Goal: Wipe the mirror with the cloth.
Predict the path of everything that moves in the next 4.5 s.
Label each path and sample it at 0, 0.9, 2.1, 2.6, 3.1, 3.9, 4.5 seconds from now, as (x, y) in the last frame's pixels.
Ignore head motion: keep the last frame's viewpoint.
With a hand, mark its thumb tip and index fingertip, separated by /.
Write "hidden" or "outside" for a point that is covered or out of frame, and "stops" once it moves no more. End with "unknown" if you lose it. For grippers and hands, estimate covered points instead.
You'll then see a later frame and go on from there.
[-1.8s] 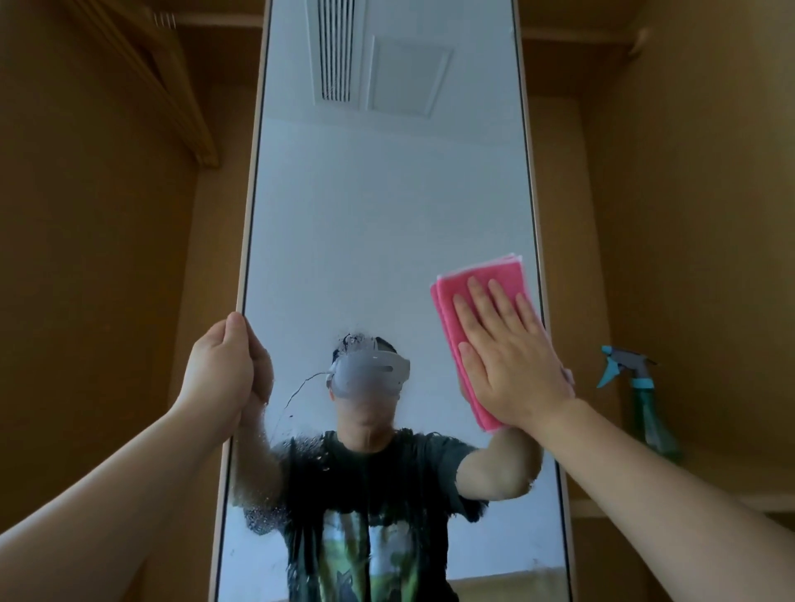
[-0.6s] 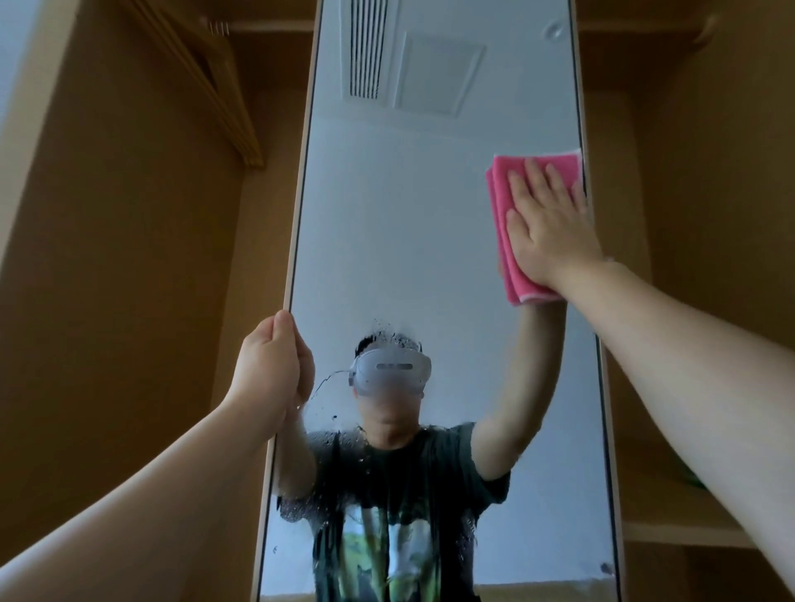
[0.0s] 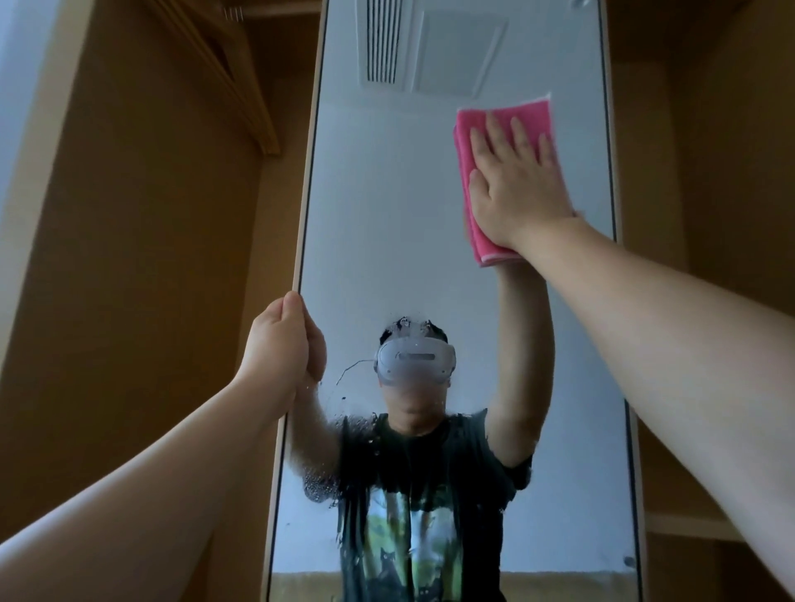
pink cleaning cloth: (513, 181) (478, 344) (477, 171) (434, 186) (412, 338) (402, 240) (354, 221)
left hand: (286, 294)/(311, 327) (285, 293)/(306, 327) (288, 295)/(311, 326) (286, 297)/(307, 324) (288, 299)/(308, 323) (283, 348)/(312, 322) (275, 359)/(305, 322)
right hand: (475, 169)/(478, 125) (440, 343)/(441, 293) (444, 153)/(452, 112) (392, 170)/(404, 127) (365, 335)/(370, 285) (360, 230)/(369, 184) (307, 222)/(315, 175)

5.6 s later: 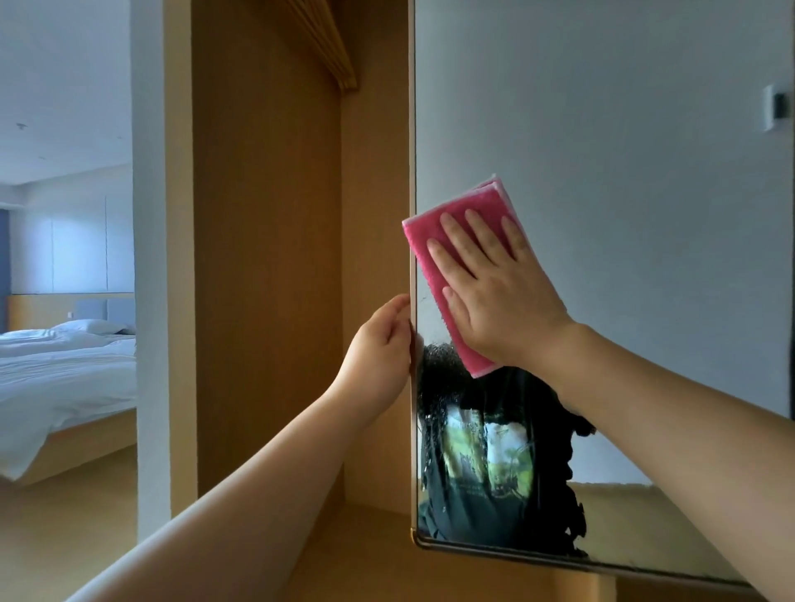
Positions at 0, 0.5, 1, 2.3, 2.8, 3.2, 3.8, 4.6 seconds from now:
pink cleaning cloth: (479, 273) (478, 272) (467, 323) (531, 318) (537, 338) (555, 434) (585, 384) (647, 375)
left hand: (406, 318)/(429, 299) (400, 404)/(411, 355) (399, 430)/(428, 360) (411, 439)/(427, 357) (408, 435)/(412, 358) (409, 433)/(414, 362) (408, 430)/(414, 365) (408, 427)/(416, 365)
right hand: (447, 283)/(439, 236) (442, 279)/(434, 229) (425, 323)/(429, 270) (493, 313)/(492, 262) (497, 336)/(500, 284) (514, 430)/(517, 372) (544, 380)/(540, 324) (605, 366)/(610, 311)

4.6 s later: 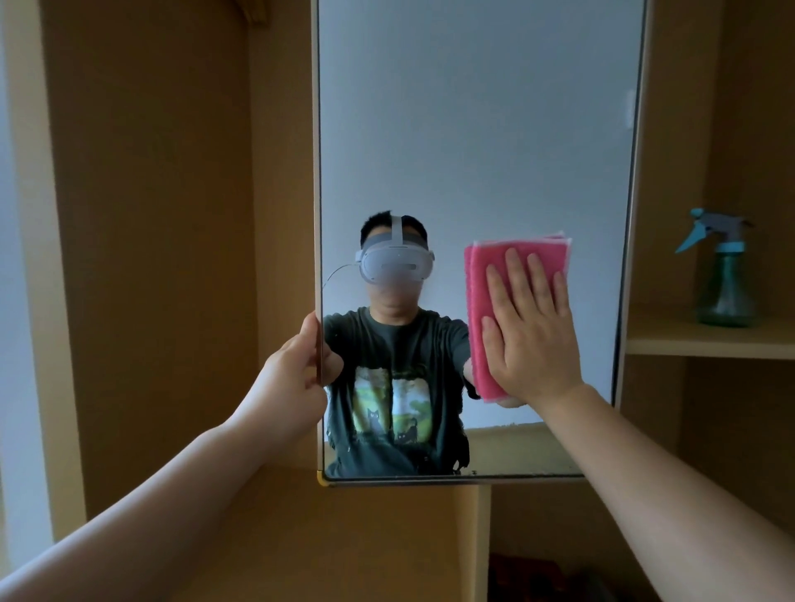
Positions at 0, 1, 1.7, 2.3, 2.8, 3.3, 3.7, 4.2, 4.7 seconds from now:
pink cleaning cloth: (519, 319) (567, 315) (579, 327) (575, 421) (560, 421) (518, 423) (468, 429) (390, 436) (368, 453)
left hand: (314, 375)/(323, 317) (315, 366)/(321, 329) (316, 374)/(325, 322) (327, 382)/(338, 319) (310, 404)/(320, 320) (319, 403)/(321, 321) stops
right hand: (488, 313)/(495, 265) (534, 304)/(543, 254) (545, 318)/(563, 268) (537, 415)/(552, 363) (517, 418)/(534, 364) (474, 422)/(496, 369) (425, 430)/(443, 374) (348, 452)/(351, 393) (327, 492)/(321, 434)

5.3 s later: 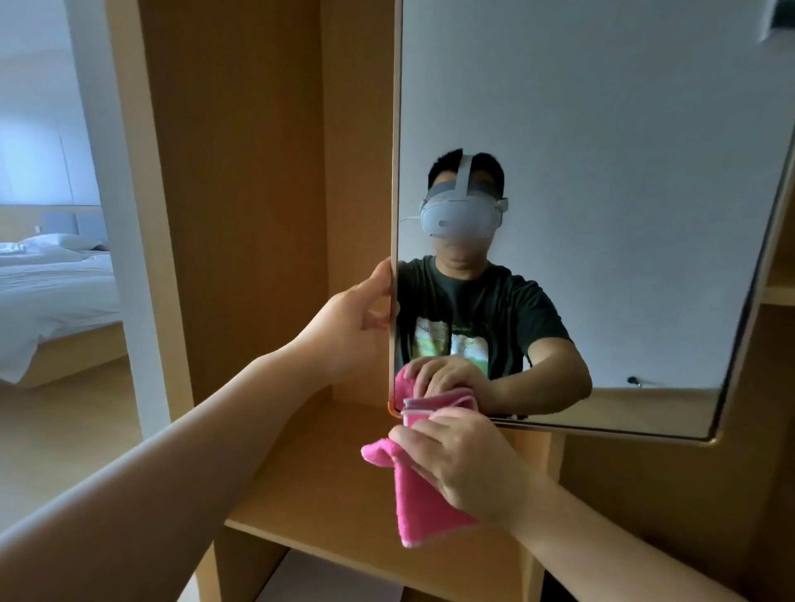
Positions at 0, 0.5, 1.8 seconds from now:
pink cleaning cloth: (429, 477) (356, 235) outside
left hand: (368, 331)/(410, 262) (322, 160)/(343, 166) outside
right hand: (391, 449)/(395, 438) (331, 165)/(335, 181) outside

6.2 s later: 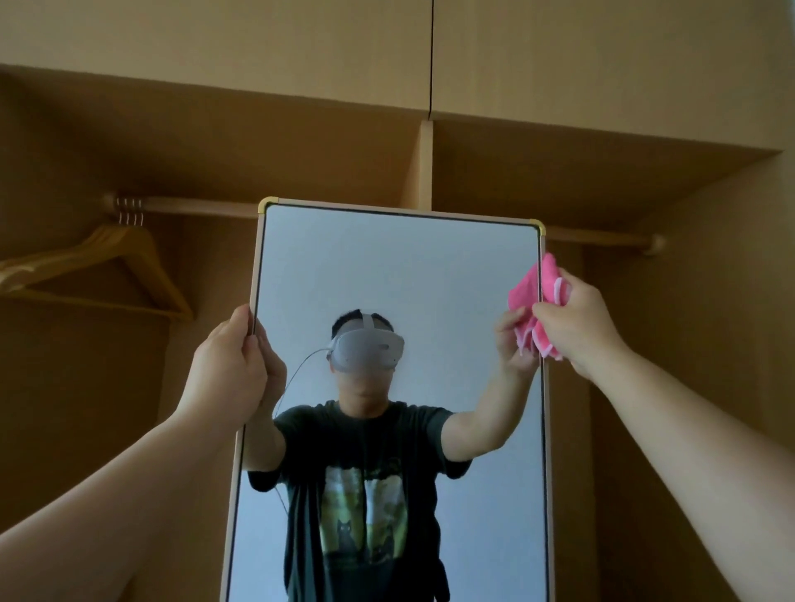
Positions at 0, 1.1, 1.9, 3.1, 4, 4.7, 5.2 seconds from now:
pink cleaning cloth: (551, 305) (555, 394) (557, 451) (559, 590) outside outside outside
left hand: (247, 319)/(258, 333) (240, 386)/(260, 379) (237, 466)/(251, 453) outside/(264, 595) outside outside outside
right hand: (534, 305)/(539, 262) (542, 411)/(552, 345) (536, 475)/(546, 407) outside/(552, 540) outside outside outside

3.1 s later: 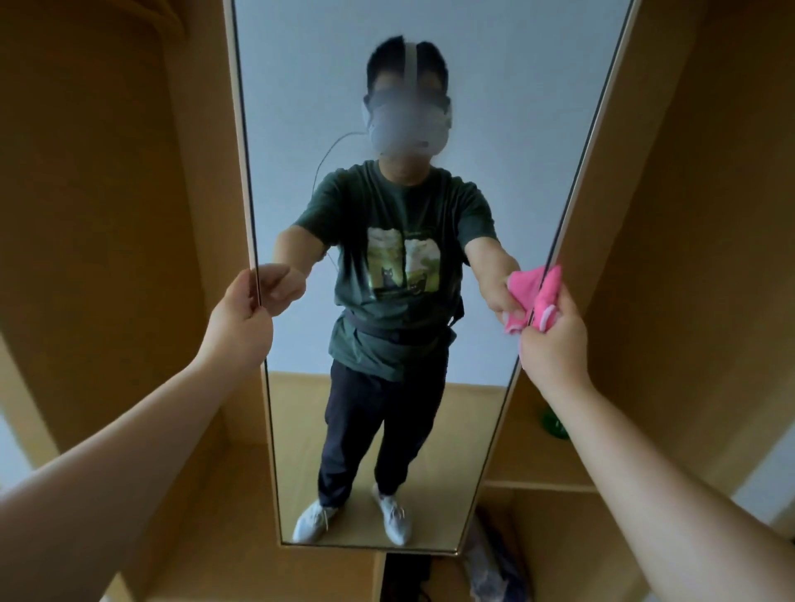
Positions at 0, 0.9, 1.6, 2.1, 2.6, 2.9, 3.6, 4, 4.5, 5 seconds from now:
pink cleaning cloth: (547, 300) (534, 343) (518, 397) (507, 429) (493, 473) (486, 496) (467, 547) (438, 564) (296, 348) (164, 7)
left hand: (258, 311)/(288, 274) (258, 384)/(283, 331) (255, 426)/(269, 389) (271, 456)/(286, 421) (280, 478)/(288, 435) (267, 492)/(290, 437) (265, 489)/(285, 438) (242, 475)/(263, 443) (199, 314)/(206, 284) outside
right hand: (517, 321)/(553, 265) (506, 362)/(540, 313) (504, 421)/(520, 371) (495, 454)/(512, 406) (482, 494)/(498, 448) (477, 516)/(486, 478) (461, 576)/(459, 534) (447, 569)/(439, 553) (317, 360)/(290, 321) (265, 62)/(273, 30)

